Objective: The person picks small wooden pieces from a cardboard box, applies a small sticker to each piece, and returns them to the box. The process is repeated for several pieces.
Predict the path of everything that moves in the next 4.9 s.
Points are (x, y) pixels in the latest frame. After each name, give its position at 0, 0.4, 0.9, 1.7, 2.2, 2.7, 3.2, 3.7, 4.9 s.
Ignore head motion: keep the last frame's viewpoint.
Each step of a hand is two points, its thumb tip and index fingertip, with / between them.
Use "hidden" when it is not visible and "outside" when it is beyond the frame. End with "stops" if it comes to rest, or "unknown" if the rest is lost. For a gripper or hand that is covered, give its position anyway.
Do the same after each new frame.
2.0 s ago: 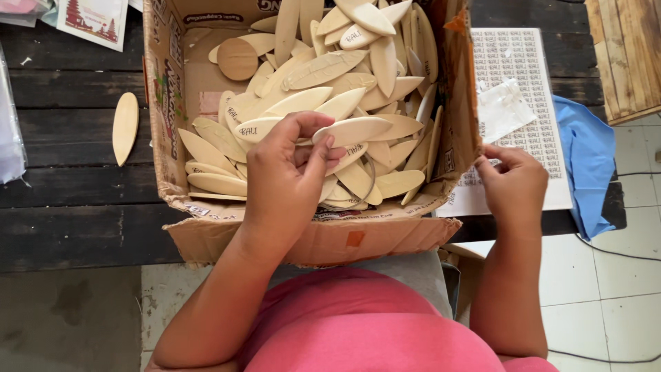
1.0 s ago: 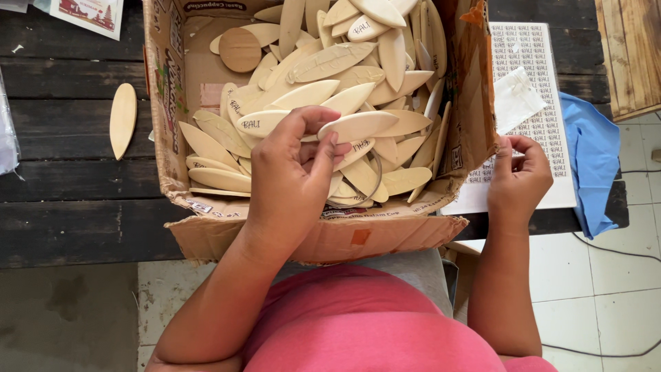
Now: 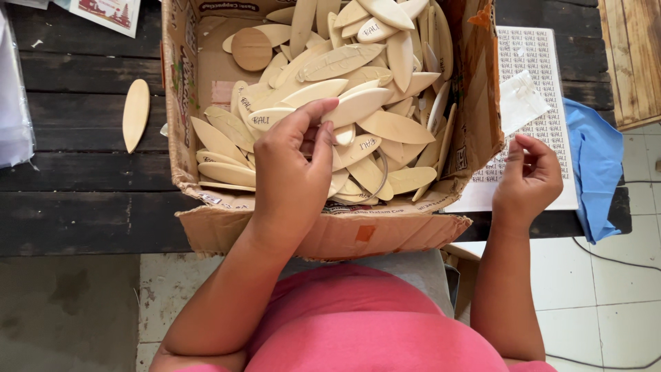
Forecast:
small BALI sticker: (513, 138) (550, 143) (569, 143) (370, 148) (370, 147) (373, 151) (372, 153) (370, 155) (368, 160)
left hand: (327, 126)/(336, 101) (322, 126)/(334, 103) (321, 129)/(332, 103) (369, 156)/(366, 147) (366, 146)/(363, 148) (369, 153)/(364, 151) (369, 159)/(365, 156) stops
right hand: (517, 140)/(520, 137) (547, 146)/(553, 145) (567, 147)/(576, 145) (379, 154)/(379, 146) (380, 154)/(376, 155) (382, 158)/(383, 159) (384, 157)/(378, 168) (382, 160)/(379, 170) (379, 163)/(374, 168)

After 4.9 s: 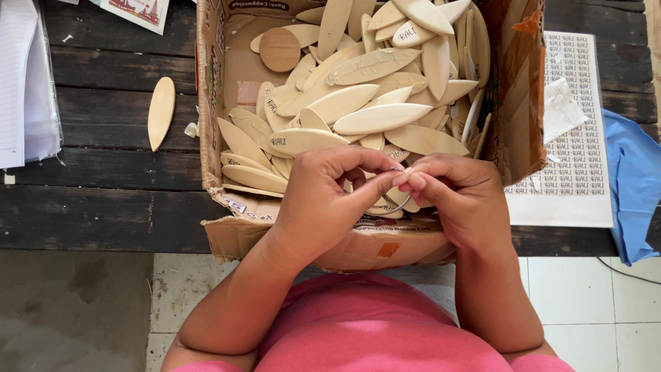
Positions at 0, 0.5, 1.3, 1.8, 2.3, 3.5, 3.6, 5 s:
surfboard-shaped wooden piece: (382, 119) (382, 119) (382, 119) (382, 119) (382, 119) (382, 119) (382, 119) (410, 132)
small BALI sticker: (399, 172) (400, 173) (407, 165) (393, 146) (403, 161) (405, 163) (422, 153) (382, 151)
left hand: (402, 175)/(398, 172) (403, 177)/(399, 174) (405, 170)/(406, 169) (383, 148)/(385, 149) (395, 162)/(393, 156) (400, 170)/(403, 168) (384, 155)/(384, 133) (368, 145)/(377, 122)
right hand: (408, 174)/(403, 179) (410, 175)/(408, 185) (418, 169)/(416, 176) (479, 199)/(488, 204) (422, 175)/(422, 164) (413, 165)/(415, 161) (432, 155)/(431, 156) (393, 151)/(401, 143)

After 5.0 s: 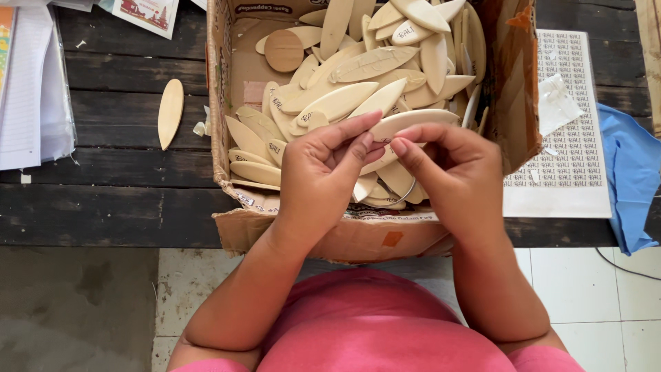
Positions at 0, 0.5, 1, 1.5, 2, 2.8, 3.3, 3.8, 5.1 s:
surfboard-shaped wooden piece: (411, 123) (404, 115) (402, 115) (400, 114) (401, 117) (401, 115) (400, 117) (398, 118) (408, 125)
small BALI sticker: (384, 142) (376, 136) (377, 134) (375, 134) (373, 135) (371, 134) (370, 135) (370, 131) (375, 136)
left hand: (371, 136)/(379, 114) (365, 134)/(374, 113) (365, 134)/(374, 113) (364, 135)/(374, 114) (370, 140)/(369, 117) (363, 138)/(358, 133) (363, 138)/(352, 139) (358, 136)/(345, 136) (361, 138)/(345, 139)
right hand: (395, 142)/(402, 135) (385, 131)/(390, 130) (383, 130)/(388, 130) (380, 130)/(387, 130) (381, 137)/(386, 136) (382, 130)/(386, 132) (379, 133)/(385, 134) (397, 124)/(411, 123) (389, 126)/(433, 95)

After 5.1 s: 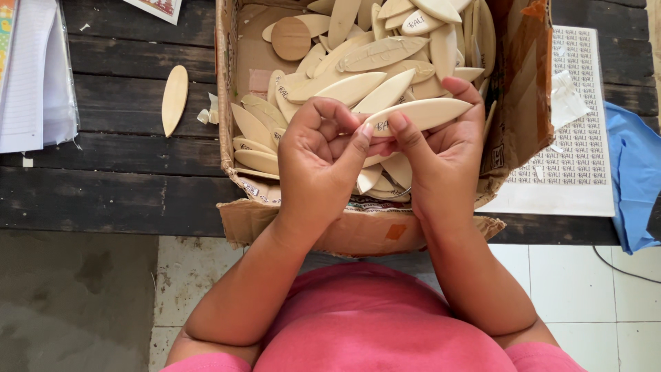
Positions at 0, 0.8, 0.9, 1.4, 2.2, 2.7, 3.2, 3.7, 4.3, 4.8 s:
left hand: (369, 128)/(353, 128) (375, 125)/(373, 107) (371, 124)/(373, 103) (374, 128)/(381, 97) (378, 131)/(367, 119) (378, 131)/(362, 130) (374, 125)/(367, 110) (383, 134)/(384, 113) stops
right hand: (397, 117)/(442, 86) (391, 124)/(443, 99) (393, 123)/(446, 101) (396, 122)/(455, 106) (394, 125)/(444, 108) (397, 123)/(441, 110) (419, 115)/(444, 104) (396, 127)/(441, 109) (399, 124)/(443, 113) (393, 127)/(442, 111)

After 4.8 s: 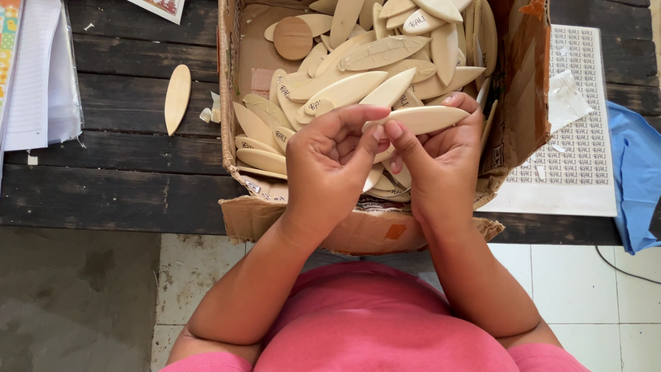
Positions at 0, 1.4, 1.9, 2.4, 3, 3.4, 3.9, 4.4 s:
surfboard-shaped wooden piece: (416, 121) (419, 119) (418, 116) (417, 116) (385, 88) (395, 114) (398, 123) (398, 123)
small BALI sticker: hidden (384, 126) (387, 122) (385, 125) (355, 105) hidden hidden hidden
left hand: (382, 130)/(384, 111) (377, 128)/(380, 105) (376, 125)/(379, 95) (379, 128)/(378, 101) (353, 112)/(347, 87) (377, 127)/(377, 99) (293, 93)/(298, 65) (358, 15)/outside
right hand: (393, 126)/(442, 109) (391, 132)/(445, 106) (398, 127)/(443, 106) (397, 125)/(442, 105) (460, 125)/(472, 121) (501, 121)/(472, 116) (491, 114)/(472, 130) (484, 110)/(472, 133)

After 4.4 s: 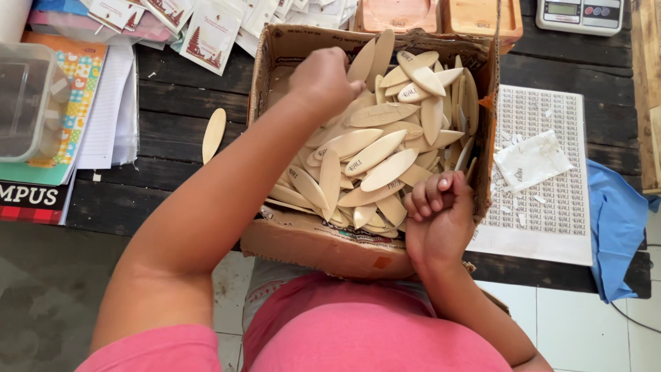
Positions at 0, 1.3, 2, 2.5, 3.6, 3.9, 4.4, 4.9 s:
small BALI sticker: hidden hidden hidden hidden (511, 189) (511, 191) (469, 193) (404, 196)
left hand: (363, 84)/(345, 69) (401, 157)/(394, 165) (377, 164)/(385, 152) (376, 164)/(379, 155) (381, 176)/(377, 160) (381, 175)/(377, 161) (386, 169)/(384, 158) (410, 208)/(405, 186)
right hand: (454, 173)/(444, 190) (420, 184)/(414, 172) (449, 262)/(450, 204) (499, 178)/(499, 168) (516, 191)/(513, 179) (524, 194)/(515, 189) (517, 261)/(517, 271) (413, 206)/(416, 199)

